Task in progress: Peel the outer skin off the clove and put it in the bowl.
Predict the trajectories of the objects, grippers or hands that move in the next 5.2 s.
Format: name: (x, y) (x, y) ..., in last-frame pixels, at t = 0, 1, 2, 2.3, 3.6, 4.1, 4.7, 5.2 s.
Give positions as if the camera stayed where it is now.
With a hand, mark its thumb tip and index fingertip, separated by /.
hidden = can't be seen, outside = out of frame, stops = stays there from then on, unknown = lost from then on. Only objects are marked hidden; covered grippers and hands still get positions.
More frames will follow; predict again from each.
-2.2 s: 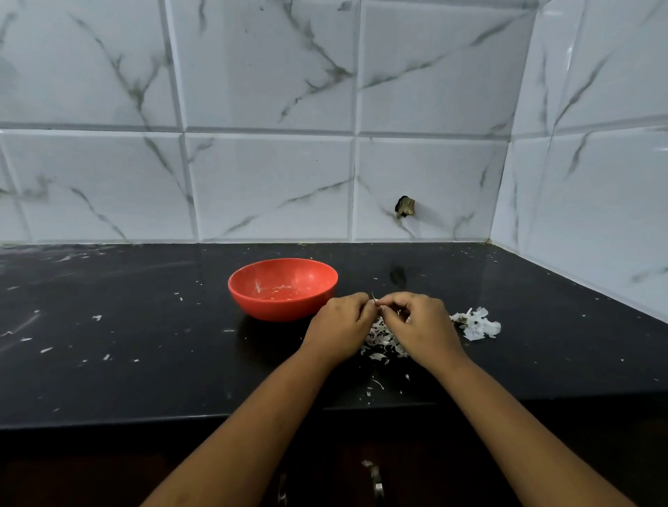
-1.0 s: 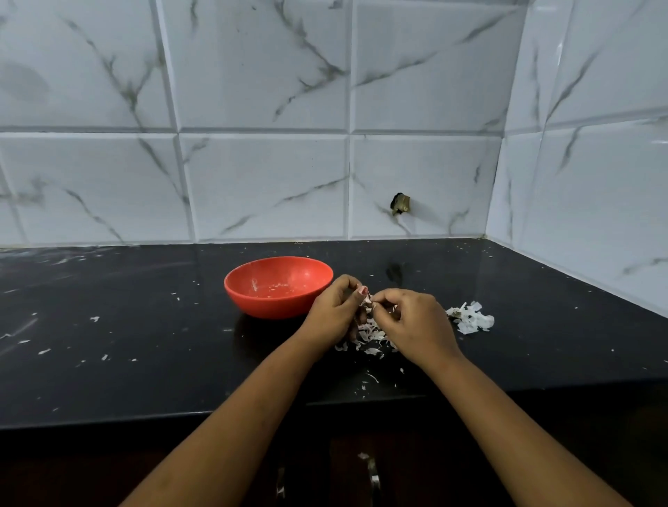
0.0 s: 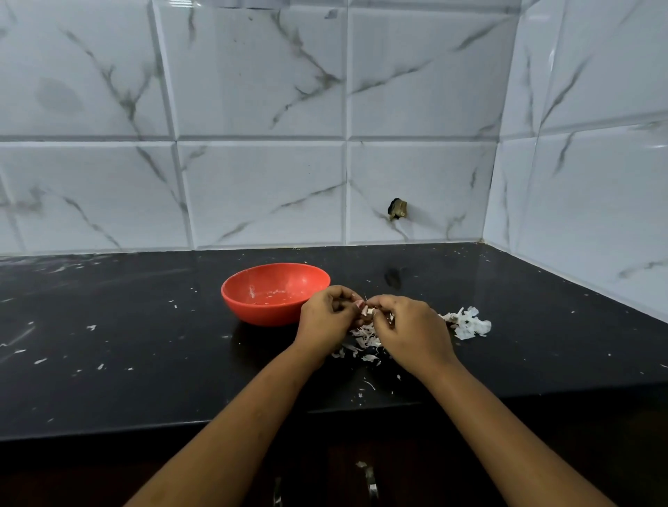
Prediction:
small garlic clove: (365, 308) (373, 304) (379, 299) (378, 301) (373, 305) (388, 297) (381, 302) (376, 306)
left hand: (360, 304)/(362, 304) (364, 307)/(373, 303) (378, 300)/(382, 292) (378, 302)/(376, 295) (366, 308)/(373, 303) (372, 310)/(375, 310) (375, 305)/(378, 297) (368, 308)/(374, 300)
right hand: (375, 309)/(363, 303) (373, 304)/(370, 300) (371, 302)/(383, 300) (372, 306)/(385, 305) (375, 314)/(373, 307) (389, 297)/(386, 291) (383, 303)/(377, 296) (378, 309)/(373, 305)

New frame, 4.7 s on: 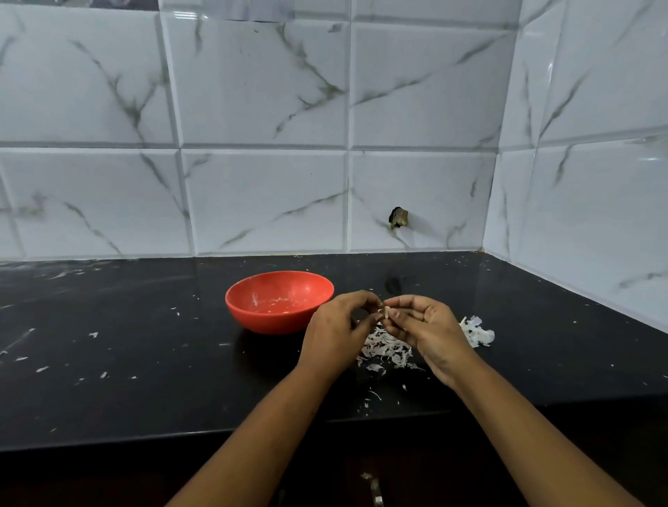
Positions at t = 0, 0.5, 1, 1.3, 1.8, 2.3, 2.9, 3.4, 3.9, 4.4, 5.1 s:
small garlic clove: (386, 312) (381, 316) (380, 315) (395, 310) (391, 311) (384, 313) (380, 313) (379, 312) (322, 289) (289, 312) (289, 312)
left hand: (380, 314)/(383, 307) (373, 318)/(379, 309) (377, 317)/(380, 312) (374, 319)/(375, 317) (373, 313)/(377, 314) (377, 315)/(388, 303) (376, 312)/(383, 312) (376, 311)/(381, 316) (322, 290)/(325, 285) (273, 302)/(287, 305) (344, 276)/(350, 272)
right hand: (388, 312)/(382, 305) (383, 319)/(378, 314) (381, 319)/(376, 315) (395, 309)/(390, 304) (390, 312)/(388, 307) (382, 316)/(381, 314) (375, 320)/(383, 318) (375, 319)/(385, 321) (397, 303)/(380, 304) (384, 302)/(364, 298) (386, 294)/(381, 289)

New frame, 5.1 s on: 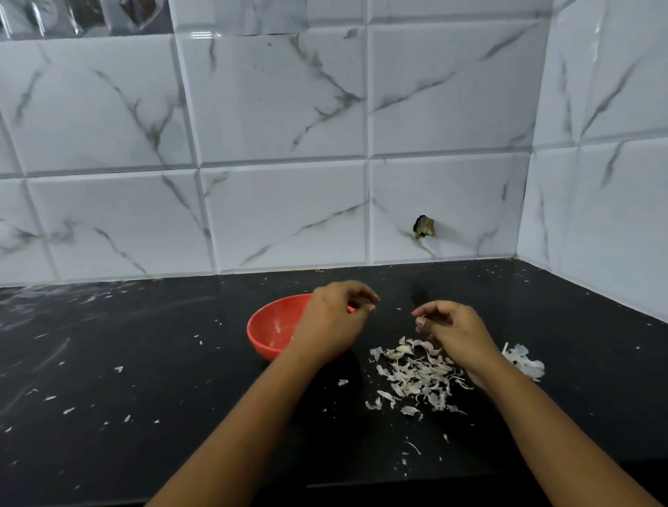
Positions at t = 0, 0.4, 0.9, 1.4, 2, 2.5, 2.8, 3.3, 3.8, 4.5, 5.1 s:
pinkish garlic clove: (421, 322) (429, 334) (424, 339) (429, 337) (423, 344) (419, 347) (423, 340) (425, 334) (424, 334) (422, 332) (431, 329)
left hand: (371, 306)/(378, 301) (430, 343)/(429, 338) (420, 337)/(423, 332) (430, 345)/(427, 343) (425, 352)/(407, 364) (422, 349)/(409, 356) (421, 338)/(414, 342) (419, 334)/(423, 334) (422, 335)/(423, 335) (414, 338)/(418, 337) (414, 334)/(425, 329)
right hand: (418, 321)/(411, 316) (432, 331)/(430, 324) (424, 342)/(419, 330) (429, 336)/(427, 334) (421, 345)/(419, 349) (419, 347)/(412, 350) (425, 338)/(417, 339) (427, 338)/(423, 327) (427, 338)/(423, 329) (425, 337)/(421, 328) (434, 331)/(428, 321)

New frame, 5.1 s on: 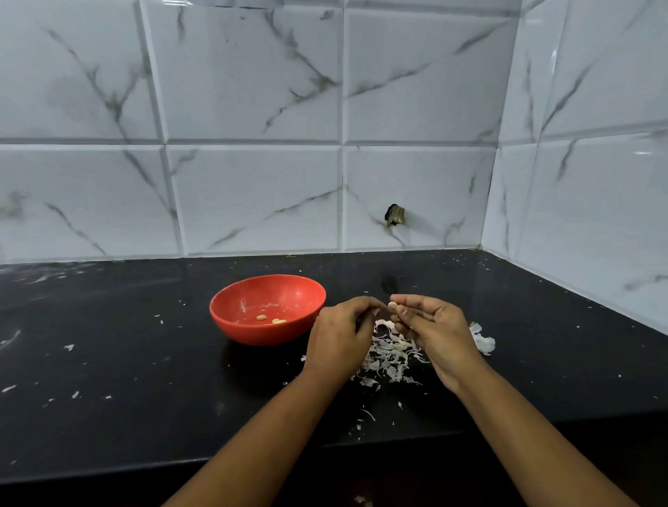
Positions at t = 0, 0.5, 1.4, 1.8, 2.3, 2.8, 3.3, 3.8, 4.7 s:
pinkish garlic clove: (392, 306) (382, 319) (376, 316) (378, 318) (381, 318) (381, 315) (382, 314) (380, 318) (384, 324)
left hand: (376, 311)/(386, 306) (379, 310)/(379, 309) (376, 310)/(373, 321) (375, 312)/(374, 320) (381, 313)/(380, 329) (379, 313)/(383, 318) (383, 319)/(385, 311) (379, 318)/(382, 312) (379, 326)/(380, 322)
right hand: (395, 308)/(390, 298) (377, 320)/(378, 314) (379, 318)/(375, 331) (384, 321)/(380, 334) (386, 320)/(381, 327) (388, 314)/(381, 314) (387, 312)/(381, 313) (391, 323)/(392, 327) (387, 319)/(379, 322)

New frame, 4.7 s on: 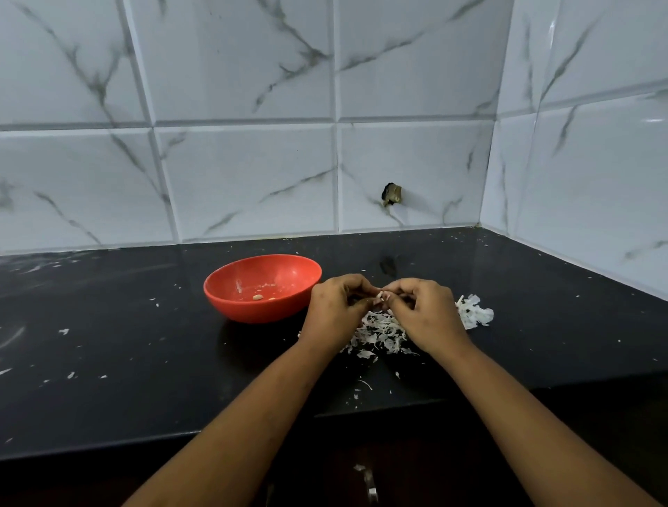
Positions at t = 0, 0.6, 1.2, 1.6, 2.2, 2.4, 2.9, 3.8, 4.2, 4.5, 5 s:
pinkish garlic clove: (381, 298) (382, 296) (380, 294) (380, 296) (382, 293) (382, 292) (382, 294) (380, 292) (382, 293) (381, 290) (380, 283)
left hand: (376, 300)/(377, 296) (371, 299)/(378, 295) (374, 296)/(379, 291) (375, 300)/(377, 296) (375, 297)/(378, 297) (374, 298)/(379, 294) (374, 298)/(378, 297) (368, 293)/(380, 285) (370, 293)/(382, 285) (371, 287)/(382, 285) (383, 284)/(386, 283)
right hand: (384, 293)/(376, 296) (387, 294)/(377, 297) (382, 291)/(376, 289) (381, 294)/(374, 292) (384, 290)/(378, 293) (384, 290)/(376, 292) (383, 290)/(377, 294) (384, 291)/(374, 300) (385, 291)/(376, 303) (377, 288)/(377, 297) (380, 283)/(381, 280)

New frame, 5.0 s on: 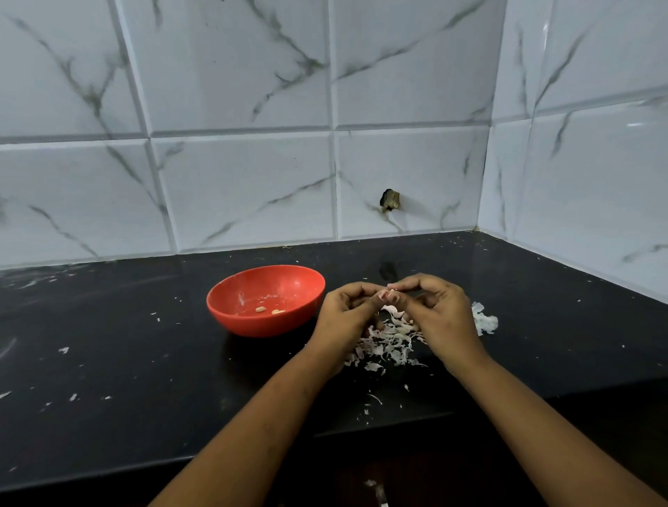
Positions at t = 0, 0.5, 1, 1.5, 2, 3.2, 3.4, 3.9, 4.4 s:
pinkish garlic clove: (386, 295) (389, 296) (386, 295) (385, 299) (383, 307) (388, 303) (392, 306) (395, 308) (398, 299)
left hand: (388, 295)/(392, 294) (390, 293)/(388, 287) (387, 292)/(383, 288) (384, 297)/(384, 291) (381, 306)/(381, 304) (381, 303)/(384, 299) (386, 305)/(387, 303) (380, 309)/(390, 303) (381, 311)/(381, 301)
right hand: (387, 295)/(387, 292) (390, 297)/(390, 292) (388, 301)/(383, 287) (385, 305)/(382, 294) (384, 313)/(381, 304) (389, 303)/(381, 307) (387, 308)/(384, 313) (388, 310)/(386, 316) (397, 296)/(390, 295)

